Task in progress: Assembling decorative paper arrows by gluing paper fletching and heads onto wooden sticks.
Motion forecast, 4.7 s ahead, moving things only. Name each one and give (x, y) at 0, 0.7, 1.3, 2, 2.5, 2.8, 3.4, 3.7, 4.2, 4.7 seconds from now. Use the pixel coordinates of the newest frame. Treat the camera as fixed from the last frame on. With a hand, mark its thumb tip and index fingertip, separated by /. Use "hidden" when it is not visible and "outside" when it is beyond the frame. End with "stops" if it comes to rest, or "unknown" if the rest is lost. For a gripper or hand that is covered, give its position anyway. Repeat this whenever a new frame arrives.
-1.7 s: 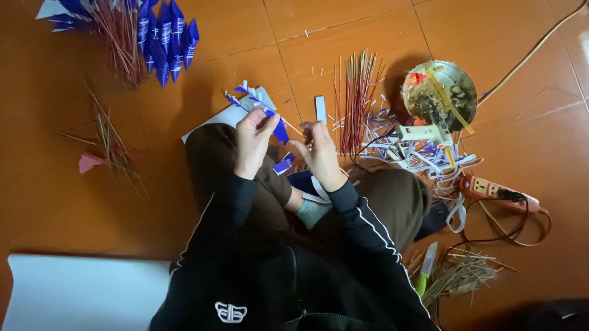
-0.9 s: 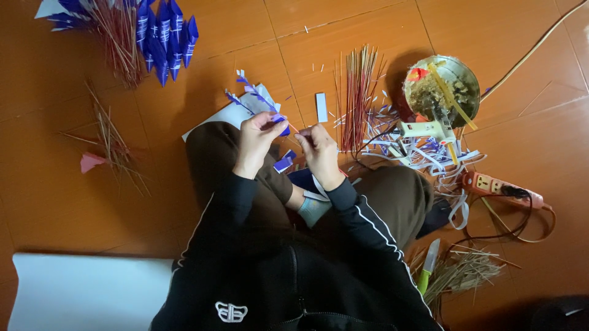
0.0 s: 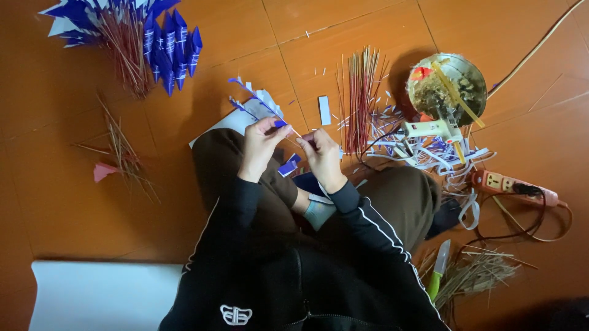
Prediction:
white hot glue gun: (445, 124) (445, 124) (468, 131) (449, 91) (329, 130) (326, 130) (325, 129) (327, 130) (434, 113) (441, 121)
stick with blue and white paper fringe: (278, 118) (284, 117) (283, 124) (269, 102) (247, 94) (254, 98) (254, 98) (254, 99) (259, 110) (269, 109)
left hand: (293, 126)/(289, 127) (296, 121)/(291, 118) (294, 125)/(290, 123) (279, 104)/(274, 102) (254, 105)/(251, 102) (259, 108)/(255, 105) (260, 107)/(257, 104) (260, 107)/(256, 104) (268, 113)/(267, 114) (278, 113)/(276, 113)
right hand: (297, 139)/(304, 143) (298, 138)/(300, 142) (441, 129)/(432, 133) (408, 114)/(421, 108) (319, 140)/(324, 137) (321, 140)/(324, 140) (321, 146)/(326, 143) (319, 145)/(324, 147) (417, 106)/(422, 109) (294, 146)/(306, 135)

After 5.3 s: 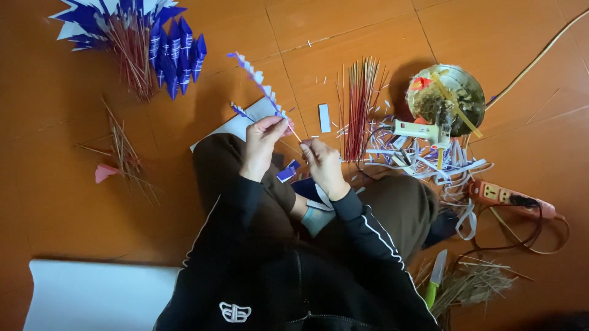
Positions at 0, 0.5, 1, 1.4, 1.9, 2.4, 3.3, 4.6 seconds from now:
stick with blue and white paper fringe: (280, 112) (261, 117) (261, 141) stops
blue fringed paper strip: (288, 172) (288, 172) (292, 177) (296, 162) (301, 153) (347, 123) (288, 141) (234, 127)
left hand: (286, 121)/(287, 120) (271, 123)/(273, 122) (271, 139)/(271, 133) (277, 136)/(278, 136) (294, 137)/(295, 136) (303, 174)/(307, 174) (286, 130)/(283, 132) (217, 115)/(215, 111)
right hand: (300, 146)/(301, 154) (291, 152)/(293, 164) (296, 174)/(285, 167) (296, 163)/(296, 158) (302, 151)/(304, 147) (353, 123)/(354, 125) (325, 132)/(331, 134) (296, 149)/(286, 144)

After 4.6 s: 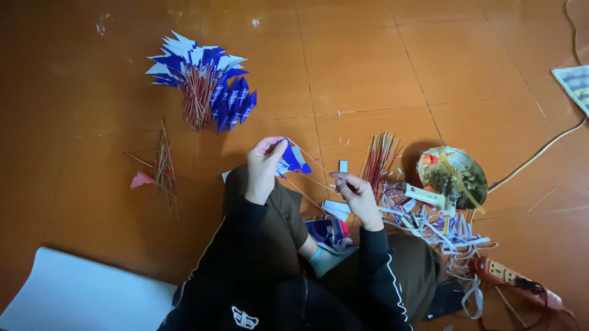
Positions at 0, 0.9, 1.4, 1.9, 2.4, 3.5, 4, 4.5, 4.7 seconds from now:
thin red-tipped wooden stick: (322, 168) (340, 175) (353, 184) (339, 185) (339, 182) (344, 182) (340, 183) (340, 180) (340, 177)
blue fringed paper strip: (291, 156) (305, 171) (302, 169) (307, 170) (307, 168) (315, 167) (315, 169) (311, 169) (310, 172)
left hand: (288, 142)/(286, 139) (303, 157)/(301, 154) (299, 156)/(297, 153) (303, 156)/(301, 152) (304, 154)/(303, 149) (315, 157)/(318, 152) (311, 159)/(311, 159) stops
right hand: (339, 183)/(331, 177) (329, 172)/(329, 171) (336, 170)/(337, 169) (327, 174)/(327, 172) (327, 173)/(324, 173) (328, 174)/(316, 162) (326, 171)/(315, 163) (323, 172)/(313, 166) (322, 173)/(312, 168)

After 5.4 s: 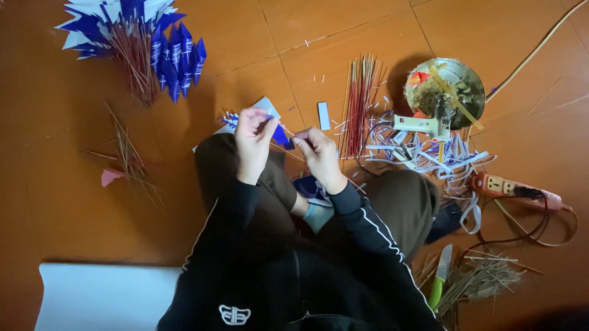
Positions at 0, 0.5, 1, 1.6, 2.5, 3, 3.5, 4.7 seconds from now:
thin red-tipped wooden stick: (311, 150) (311, 145) (299, 136) (294, 134) (288, 130) (286, 129) (284, 128) (281, 126)
blue fringed paper strip: (280, 134) (281, 138) (281, 136) (285, 139) (281, 137) (280, 135) (278, 130) (273, 118)
left hand: (274, 120)/(266, 114) (280, 122)/(278, 121) (285, 124)/(281, 122) (287, 126)/(282, 124) (280, 123)/(279, 126) (289, 127)/(285, 125) (286, 126)/(283, 126) (286, 123)/(285, 126)

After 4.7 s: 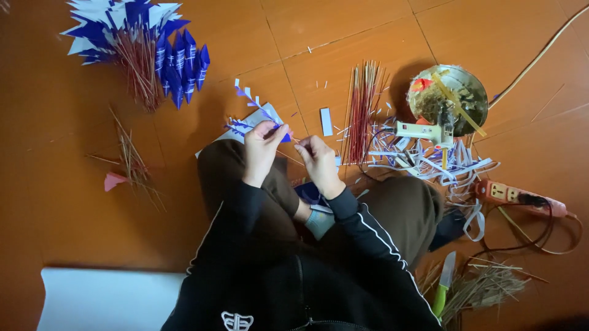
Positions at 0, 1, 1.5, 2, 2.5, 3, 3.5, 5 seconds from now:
white hot glue gun: (441, 128) (444, 141) (430, 137) (386, 142) (342, 149) (342, 147) (398, 124) (435, 124)
thin red-tipped wooden stick: (283, 129) (307, 129) (308, 126) (285, 105) (281, 106) (282, 108) (278, 108) (288, 112)
blue fringed paper strip: (274, 121) (298, 113) (297, 109) (268, 89) (264, 89) (264, 91) (260, 91) (277, 93)
left hand: (288, 126)/(286, 129) (307, 131)/(304, 128) (309, 128)/(304, 127) (288, 108)/(284, 108) (287, 109)/(283, 110) (286, 111)/(284, 112) (283, 111)/(281, 111) (301, 124)/(290, 113)
right hand: (295, 147)/(300, 146) (443, 161)/(420, 165) (402, 132)/(403, 137) (367, 156)/(374, 153) (333, 168)/(338, 175) (332, 161)/(338, 170) (381, 137)/(387, 139) (313, 143)/(311, 146)

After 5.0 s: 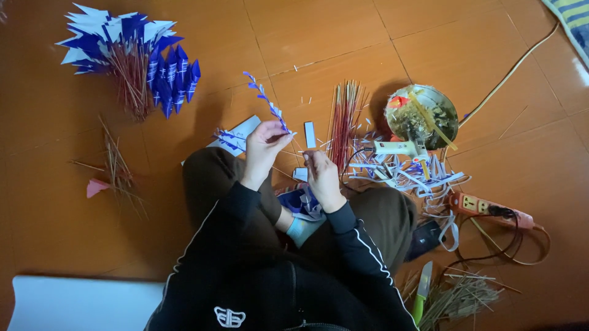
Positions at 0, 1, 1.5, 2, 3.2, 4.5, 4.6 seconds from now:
stick with blue and white paper fringe: (260, 160) (260, 160) (252, 143) (271, 89) (260, 91) stops
stick with blue and white paper fringe: (264, 148) (264, 148) (254, 143) (273, 88) (262, 89) stops
thin red-tipped wooden stick: (283, 124) (267, 132) (254, 145) (273, 90) (261, 90) stops
blue fringed paper strip: (272, 106) (250, 115) (235, 134) (270, 65) (255, 70) stops
blue and white paper strip: hidden hidden hidden hidden (315, 165) (294, 170) (293, 165)
left hand: (294, 136)/(284, 126) (244, 144)/(237, 136) (218, 137)/(217, 133) (224, 135)/(219, 124) (302, 169)/(309, 161) (296, 171)/(290, 165) (294, 168)/(289, 159)
right hand: (305, 155)/(303, 157) (298, 162)/(298, 161) (285, 165)/(286, 159) (278, 143)/(282, 128) (319, 157)/(324, 148) (297, 166)/(300, 171) (293, 166)/(301, 171)

